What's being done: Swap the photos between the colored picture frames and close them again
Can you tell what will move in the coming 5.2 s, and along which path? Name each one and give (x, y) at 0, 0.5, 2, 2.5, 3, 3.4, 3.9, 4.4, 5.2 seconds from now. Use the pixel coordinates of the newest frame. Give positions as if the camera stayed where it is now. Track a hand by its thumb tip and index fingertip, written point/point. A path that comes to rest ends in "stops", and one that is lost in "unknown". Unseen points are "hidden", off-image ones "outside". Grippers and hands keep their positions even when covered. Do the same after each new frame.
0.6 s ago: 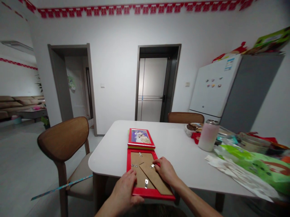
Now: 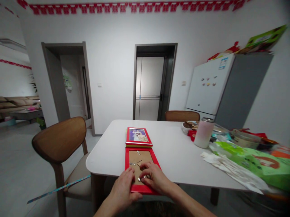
red picture frame: (142, 170) (143, 169) (149, 170) (153, 170) (152, 169) (150, 167) (154, 172) (155, 172) (151, 170)
brown cardboard frame backing: (142, 169) (143, 169) (144, 161) (133, 161) (119, 161) (107, 162) stops
photo of couple in red dress and dark suit: hidden hidden hidden (145, 168) (149, 168) (145, 158) (128, 168) (130, 169) (143, 158)
left hand: (139, 198)/(135, 171) (139, 197)/(135, 169) (136, 167)/(131, 158) unknown
right hand: (143, 180)/(139, 179) (131, 162)/(131, 165) (143, 167)/(147, 162) (155, 162)/(158, 157) (160, 162)/(157, 164) (157, 157)/(154, 150) (163, 163)/(163, 166) (162, 163)/(163, 163) (151, 158)/(148, 155)

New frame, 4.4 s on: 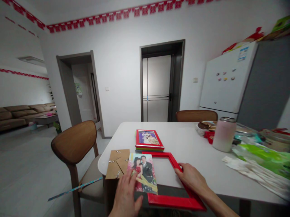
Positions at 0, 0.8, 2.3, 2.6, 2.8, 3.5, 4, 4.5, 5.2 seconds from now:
red picture frame: (169, 177) (165, 175) (165, 175) (165, 175) (165, 175) (165, 175) (157, 173) (159, 175) (158, 175)
brown cardboard frame backing: (118, 163) (118, 163) (120, 163) (125, 161) (125, 164) (162, 173) (157, 172) (159, 175) (158, 175)
photo of couple in red dress and dark suit: (142, 172) (154, 161) (165, 174) (165, 174) (165, 174) hidden hidden hidden hidden
left hand: (137, 195)/(137, 173) (144, 164)/(145, 158) (114, 179)/(115, 168) (120, 176)/(122, 170) (123, 176)/(125, 170) (162, 190)/(161, 186) (165, 214)/(156, 183) (159, 210)/(153, 187) (159, 204)/(152, 181)
right hand: (177, 167)/(177, 167) (164, 161)/(161, 158) (128, 172)/(129, 162) (131, 170)/(130, 160) (131, 171)/(131, 160) (178, 187)/(172, 175) (170, 187)/(166, 178) (167, 167)/(165, 170) (171, 172)/(167, 175)

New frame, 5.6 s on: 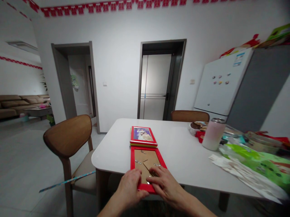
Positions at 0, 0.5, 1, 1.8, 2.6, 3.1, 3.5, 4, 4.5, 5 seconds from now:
red picture frame: (148, 168) (148, 168) (147, 167) (145, 169) (150, 171) (173, 158) (191, 158) (182, 156) (184, 157) (184, 157)
photo of couple in red dress and dark suit: hidden hidden hidden hidden hidden (175, 156) (190, 157) (182, 156) (184, 156) (184, 156)
red picture frame: (143, 135) (143, 135) (143, 135) (143, 135) (143, 135) (143, 135) (143, 135) (143, 135) (141, 137) (149, 148)
left hand: (148, 194)/(143, 177) (148, 193)/(143, 177) (147, 193)/(143, 177) (146, 197)/(141, 180) (154, 192)/(158, 184) (172, 164)/(166, 155) (178, 168)/(174, 157) (163, 159)/(157, 152) (136, 145)/(137, 145) (146, 161)/(145, 148)
right hand: (154, 181)/(148, 182) (154, 195)/(147, 182) (154, 193)/(147, 183) (140, 161)/(137, 161) (157, 150)/(155, 152) (178, 171)/(169, 165) (201, 159)/(194, 158) (181, 150)/(180, 148) (144, 148)/(143, 147) (159, 146)/(159, 138)

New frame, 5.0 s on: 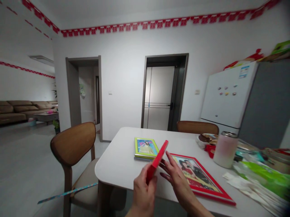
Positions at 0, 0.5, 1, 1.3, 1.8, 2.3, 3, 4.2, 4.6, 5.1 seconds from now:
red picture frame: (157, 162) (152, 187) (152, 187) (152, 186) (152, 184) (151, 184) (151, 185) (156, 186) (155, 186) (156, 180)
brown cardboard frame backing: hidden (156, 186) (154, 185) (152, 184) (152, 183) (150, 183) (148, 183) (129, 168) (119, 173) (114, 174)
purple wedding photo with beige back sheet: hidden hidden hidden hidden hidden hidden hidden (155, 185) (154, 183) (154, 175)
left hand: (153, 176)/(152, 162) (167, 212)/(172, 203) outside/(152, 194) outside/(144, 189) outside/(144, 191) (148, 216)/(145, 188) outside/(144, 187) (118, 169)/(118, 161) (108, 172)/(109, 166) (171, 200)/(162, 174)
right hand: (167, 160)/(166, 151) (167, 184)/(163, 172) (165, 183)/(160, 179) (161, 177)/(159, 178) (157, 197)/(150, 194) (144, 181)/(141, 179) (146, 166)/(146, 165) (150, 170)/(149, 165) (169, 183)/(166, 172) (169, 172)/(169, 159)

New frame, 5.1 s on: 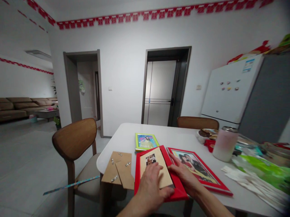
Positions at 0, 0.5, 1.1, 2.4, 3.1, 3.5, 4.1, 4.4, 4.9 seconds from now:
red picture frame: (157, 173) (158, 177) (158, 179) (158, 180) (158, 179) (162, 181) (162, 181) (162, 181) (166, 179)
brown cardboard frame backing: (119, 169) (119, 169) (119, 169) (119, 169) (119, 169) (120, 168) (131, 166) (160, 175) (171, 178)
purple wedding photo with beige back sheet: (155, 168) (132, 168) (134, 172) (152, 164) (156, 174) (156, 176) (163, 179) (163, 179) hidden
left hand: (171, 191)/(163, 167) (120, 172)/(120, 162) (122, 184)/(122, 172) (142, 171)/(138, 161) (146, 210)/(149, 186) (113, 192)/(119, 169) (121, 178)/(127, 166) (146, 187)/(151, 175) (162, 200)/(161, 186)
right hand: (169, 166)/(169, 154) (171, 172)/(169, 165) (166, 173)/(164, 168) (164, 162)/(159, 157) (163, 164)/(159, 166) (150, 167)/(148, 163) (138, 179)/(133, 167) (167, 186)/(160, 174) (174, 193)/(168, 185)

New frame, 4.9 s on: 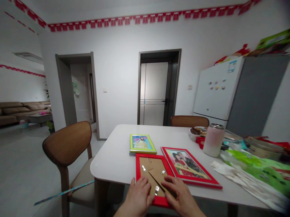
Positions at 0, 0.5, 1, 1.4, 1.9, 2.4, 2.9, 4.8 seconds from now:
red picture frame: (155, 178) (146, 176) (144, 177) (143, 176) (143, 177) (146, 180) (147, 179) (187, 162)
brown cardboard frame backing: (155, 176) (145, 175) (142, 176) (141, 175) (141, 176) (143, 178) (145, 177) hidden
left hand: (154, 199)/(153, 186) (144, 205)/(140, 186) (145, 205)/(139, 180) (145, 204)/(138, 180) (145, 207)/(139, 179) (144, 213)/(138, 182) (152, 199)/(155, 191) (135, 155)/(135, 156)
right hand: (166, 191)/(160, 184) (156, 171)/(153, 171) (153, 181)/(148, 178) (148, 196)/(142, 194) (136, 172)/(134, 174) (141, 159)/(141, 161) (150, 155)/(148, 157) (142, 155)/(140, 153)

